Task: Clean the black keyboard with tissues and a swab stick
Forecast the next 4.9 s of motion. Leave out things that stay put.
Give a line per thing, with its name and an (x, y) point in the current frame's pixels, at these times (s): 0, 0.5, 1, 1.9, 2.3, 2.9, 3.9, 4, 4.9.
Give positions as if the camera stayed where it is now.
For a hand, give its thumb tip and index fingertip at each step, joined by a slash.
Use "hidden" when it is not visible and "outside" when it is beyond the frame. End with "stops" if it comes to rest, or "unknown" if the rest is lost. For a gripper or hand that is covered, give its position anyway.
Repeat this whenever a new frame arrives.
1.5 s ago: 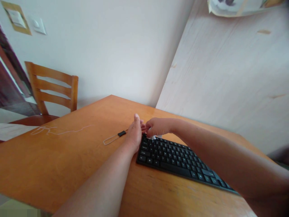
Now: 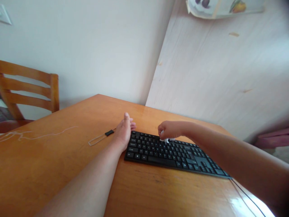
crumpled white tissue: (165, 139) (150, 137) (175, 142) (180, 144) (188, 146) (203, 148) (212, 148) (216, 149) (196, 141)
right hand: (163, 139)/(161, 139) (149, 136)/(146, 137) (174, 141)/(171, 141) (178, 142)/(175, 143) (187, 144)/(182, 145) (201, 147)/(197, 147) (210, 148)/(207, 147) (212, 147)/(210, 146) (192, 140)/(188, 138)

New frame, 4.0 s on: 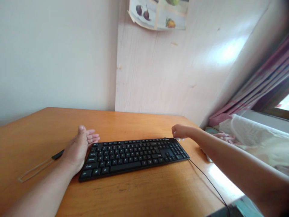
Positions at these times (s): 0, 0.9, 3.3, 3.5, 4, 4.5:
crumpled white tissue: (178, 139) (156, 138) (105, 151) (110, 151) (112, 149) (123, 148)
right hand: (175, 138)/(174, 138) (152, 138)/(151, 136) (101, 152)/(103, 151) (108, 151)/(110, 151) (110, 150)/(112, 149) (123, 149)/(123, 149)

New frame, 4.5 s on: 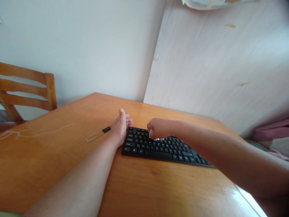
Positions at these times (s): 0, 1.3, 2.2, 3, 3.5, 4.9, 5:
crumpled white tissue: (153, 136) (165, 137) (171, 138) (188, 141) (194, 141) (210, 144) (210, 144)
right hand: (154, 136)/(152, 137) (167, 138)/(165, 139) (174, 140)/(171, 140) (192, 144)/(188, 144) (197, 144)/(193, 144) (215, 148)/(209, 147) (215, 148)/(210, 147)

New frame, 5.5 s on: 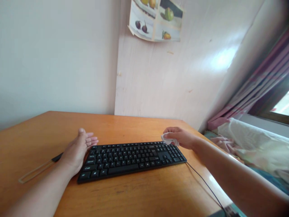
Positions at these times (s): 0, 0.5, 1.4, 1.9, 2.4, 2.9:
crumpled white tissue: (169, 140) (155, 144) (123, 155) (123, 158) (126, 152) (128, 152)
right hand: (165, 137)/(165, 138) (152, 138)/(153, 139) (119, 151)/(121, 151) (121, 149)/(121, 148) (121, 153)/(122, 153) (123, 153)/(125, 153)

